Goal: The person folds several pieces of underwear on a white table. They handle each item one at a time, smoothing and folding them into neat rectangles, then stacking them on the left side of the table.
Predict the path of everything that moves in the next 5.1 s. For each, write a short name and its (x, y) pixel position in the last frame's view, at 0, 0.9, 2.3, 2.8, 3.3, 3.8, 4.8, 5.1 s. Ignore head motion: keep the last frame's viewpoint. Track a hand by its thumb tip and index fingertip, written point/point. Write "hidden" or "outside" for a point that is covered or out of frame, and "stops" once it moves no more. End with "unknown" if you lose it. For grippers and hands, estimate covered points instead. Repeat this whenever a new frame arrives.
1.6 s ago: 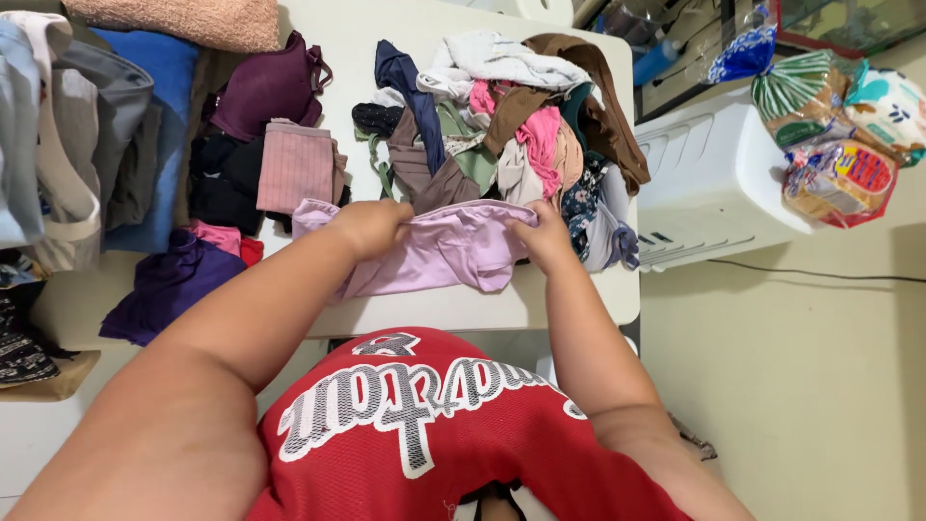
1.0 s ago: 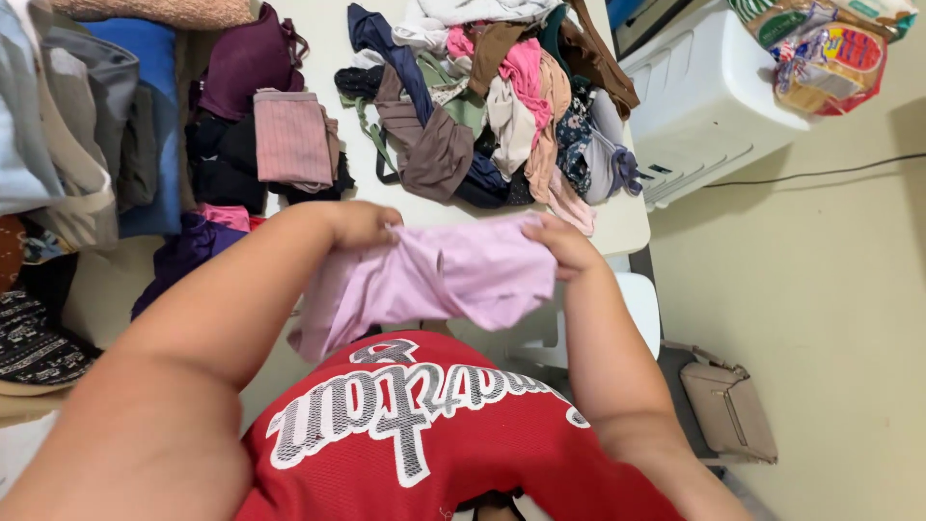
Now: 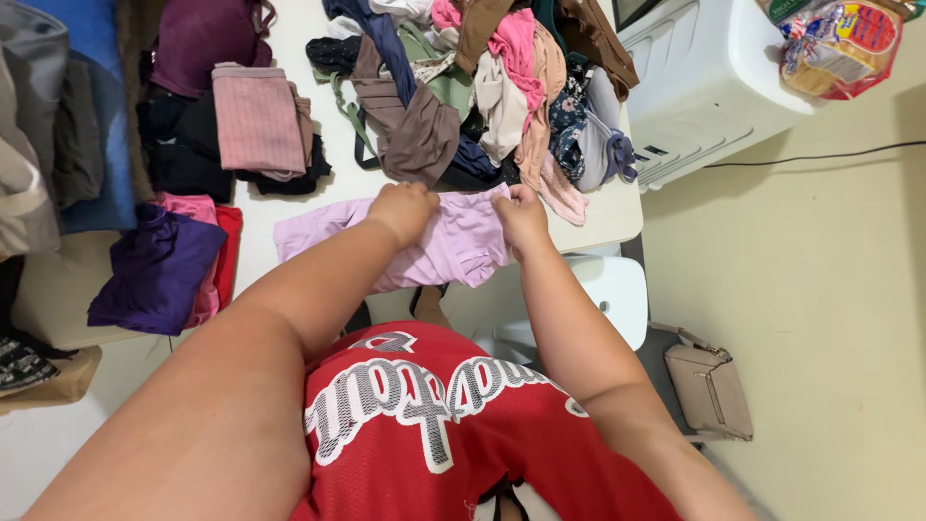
light lilac underwear: (427, 246) (415, 235) (398, 247) (395, 243) stops
left hand: (427, 208)/(434, 209) (412, 287)/(418, 236) (334, 288)/(319, 272) (317, 296)/(315, 285) (318, 285)/(310, 281) (314, 268)/(301, 255) (356, 194)/(368, 193) (367, 202)/(380, 198)
right hand: (495, 197)/(500, 194) (525, 249)/(537, 230) (497, 215)/(513, 198) (501, 216)/(512, 201) (504, 215)/(514, 202) (506, 221)/(526, 207) (425, 200)/(431, 199) (458, 205)/(461, 204)

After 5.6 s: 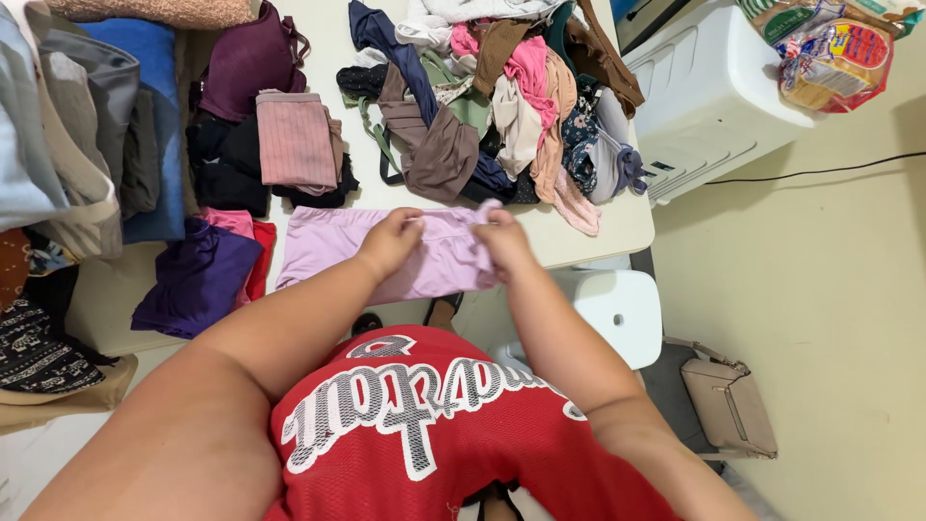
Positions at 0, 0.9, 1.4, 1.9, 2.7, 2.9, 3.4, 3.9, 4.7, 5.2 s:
light lilac underwear: (412, 258) (368, 249) (367, 243) (383, 258) (413, 254) (408, 252) (403, 246) (415, 256) (449, 256) (453, 263)
left hand: (422, 225)/(422, 215) (424, 238)/(418, 220) (437, 273)/(433, 221) (334, 262)/(327, 243) (410, 295)/(414, 262) (407, 309)/(413, 273) (400, 305)/(403, 294) (393, 268)/(372, 252) (449, 250)/(415, 221) (462, 257)/(439, 246)
right hand: (467, 228)/(478, 217) (446, 268)/(460, 233) (416, 284)/(433, 228) (403, 289)/(412, 237) (405, 233)/(407, 204) (398, 225)/(402, 192) (384, 251)/(382, 211) (406, 264)/(403, 243) (452, 241)/(457, 237) (466, 244)/(467, 236)

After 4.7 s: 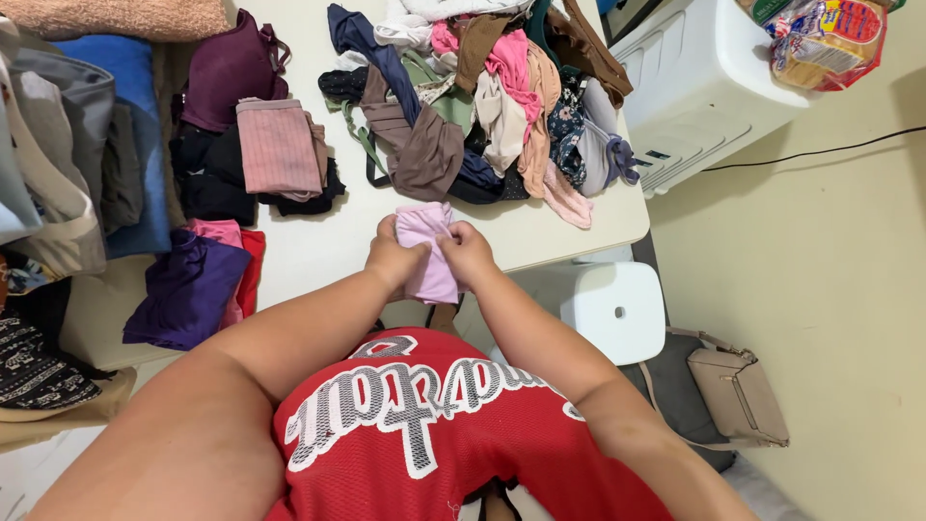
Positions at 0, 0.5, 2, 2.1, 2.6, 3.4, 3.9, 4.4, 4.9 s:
light lilac underwear: (431, 252) (434, 259) (128, 311) (138, 302) (184, 296) stops
bright pink underwear: (512, 68) (512, 68) (512, 68) (512, 68) (502, 74) outside (575, 155) (455, 173) (364, 180)
left hand: (433, 246)/(398, 219) (447, 253)/(425, 243) (216, 313)/(166, 274) (224, 311)/(168, 271) (293, 242)/(270, 221) (541, 140)/(522, 86) (618, 60)/(630, 42) (371, 138)/(365, 135) (155, 188)/(123, 205)
right hand: (436, 237)/(442, 233) (451, 240)/(452, 232) (201, 296)/(183, 252) (211, 294)/(194, 244) (484, 139)/(500, 98) outside (674, 60)/(672, 46) (569, 104)/(563, 104) (580, 119)/(561, 80)

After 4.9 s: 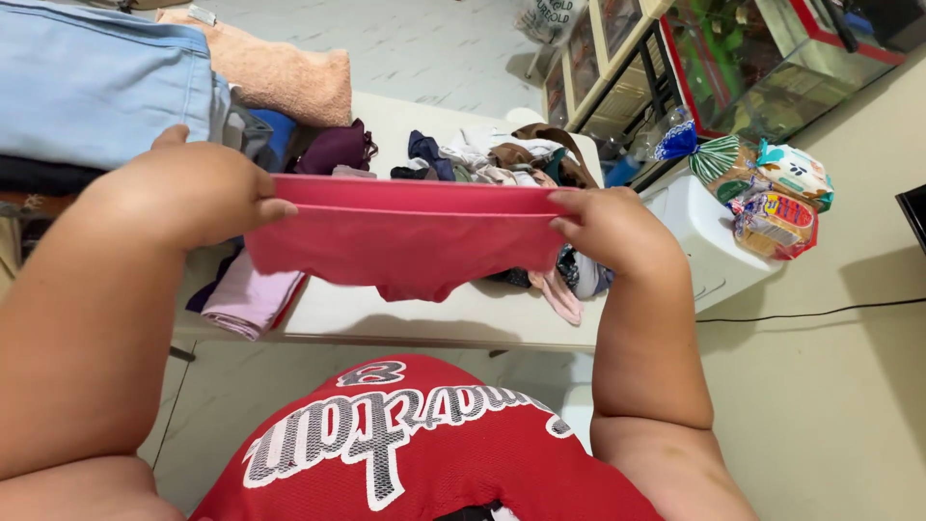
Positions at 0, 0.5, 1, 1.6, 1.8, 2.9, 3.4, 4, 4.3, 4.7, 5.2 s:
bright pink underwear: (409, 236) (408, 214) (404, 267) (418, 307) (419, 283) (411, 290) (418, 259) (438, 274) (437, 275) (431, 303) (398, 308)
left hand: (291, 204)/(260, 215) (262, 155)/(231, 178) (299, 229)/(285, 235) (313, 267)/(313, 270) (334, 242)/(331, 234) (384, 378)/(406, 366) (418, 293)/(417, 281) (416, 267)/(412, 265) (411, 271)/(413, 264) (379, 302)/(380, 301) (377, 294)/(370, 282)
right hand: (558, 221)/(549, 200) (578, 214)/(571, 208) (584, 254)/(562, 246) (544, 261)/(538, 261) (512, 238)/(505, 233) (440, 371)/(418, 357) (437, 292)/(438, 282) (495, 272)/(511, 249) (503, 274)/(508, 269) (495, 314)/(495, 304) (417, 315)/(419, 298)

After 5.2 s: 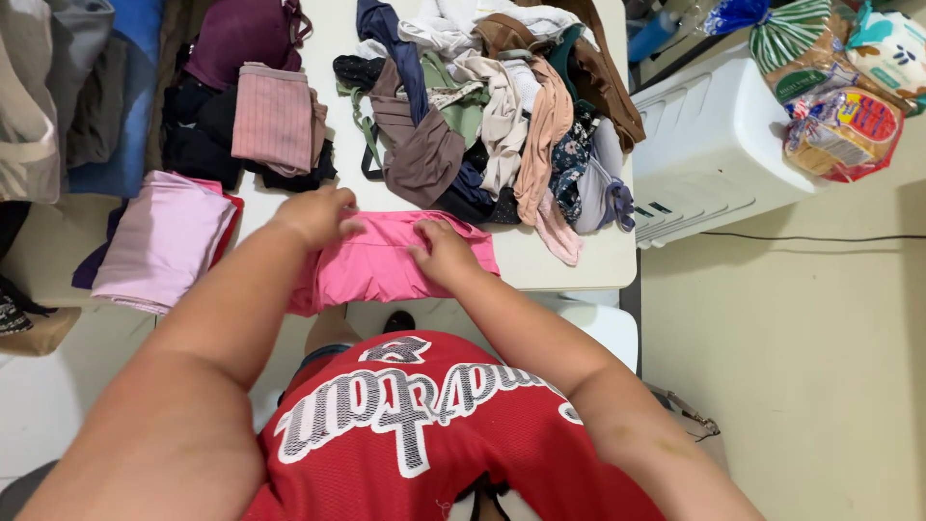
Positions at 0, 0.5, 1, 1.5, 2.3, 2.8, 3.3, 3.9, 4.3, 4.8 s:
bright pink underwear: (388, 260) (360, 260) (373, 259) (367, 251) (375, 238) (347, 245) (350, 261) (352, 264) (334, 260) (349, 257)
left hand: (362, 227)/(354, 209) (285, 208)/(286, 198) (345, 224)/(342, 225) (312, 278)/(291, 227) (395, 286)/(385, 217) (386, 214)/(380, 205) (408, 237)/(403, 225) (393, 246)/(418, 218) (279, 246)/(272, 226) (292, 264)/(294, 258)
right hand: (412, 249)/(414, 227) (406, 244)/(410, 228) (408, 226)/(414, 220) (452, 262)/(470, 231) (469, 220)/(488, 216) (410, 246)/(416, 228) (424, 285)/(434, 263) (396, 305)/(399, 265) (366, 283)/(366, 245) (356, 274)/(372, 230)

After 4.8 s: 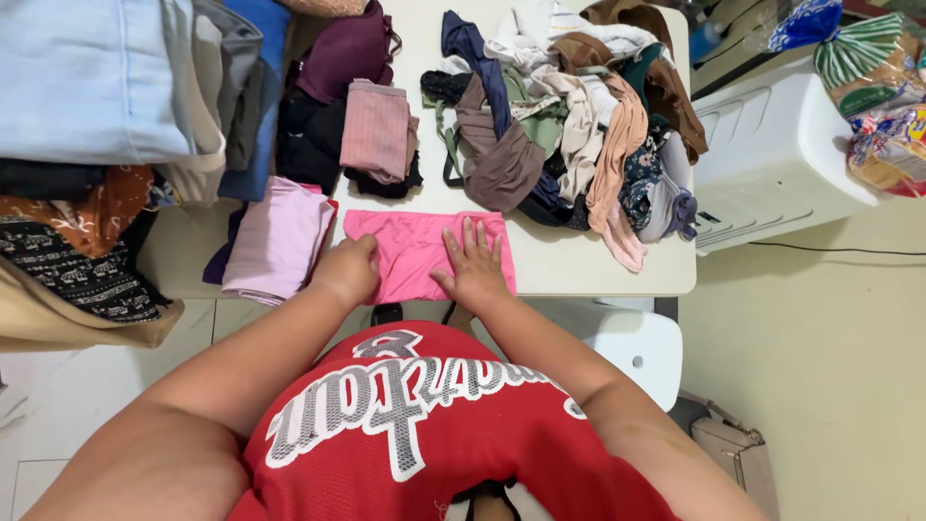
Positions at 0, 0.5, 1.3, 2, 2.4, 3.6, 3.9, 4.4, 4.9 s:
bright pink underwear: (424, 255) (422, 253) (446, 255) (459, 261) (462, 263) (460, 266) (484, 269) (483, 275) (452, 269)
left hand: (372, 259)/(372, 254) (367, 256)/(369, 236) (457, 305)/(466, 275) (430, 239)/(445, 226) (439, 230)/(449, 229) (441, 256)/(427, 248) (486, 239)/(493, 233) (482, 249)/(478, 220) (423, 266)/(425, 248)
right hand: (431, 271)/(445, 230) (431, 263)/(439, 222) (442, 225)/(444, 198) (418, 289)/(427, 252) (428, 300)/(416, 278) (451, 255)/(460, 240) (486, 281)/(487, 250) (502, 284)/(515, 269) (477, 250)/(476, 247)

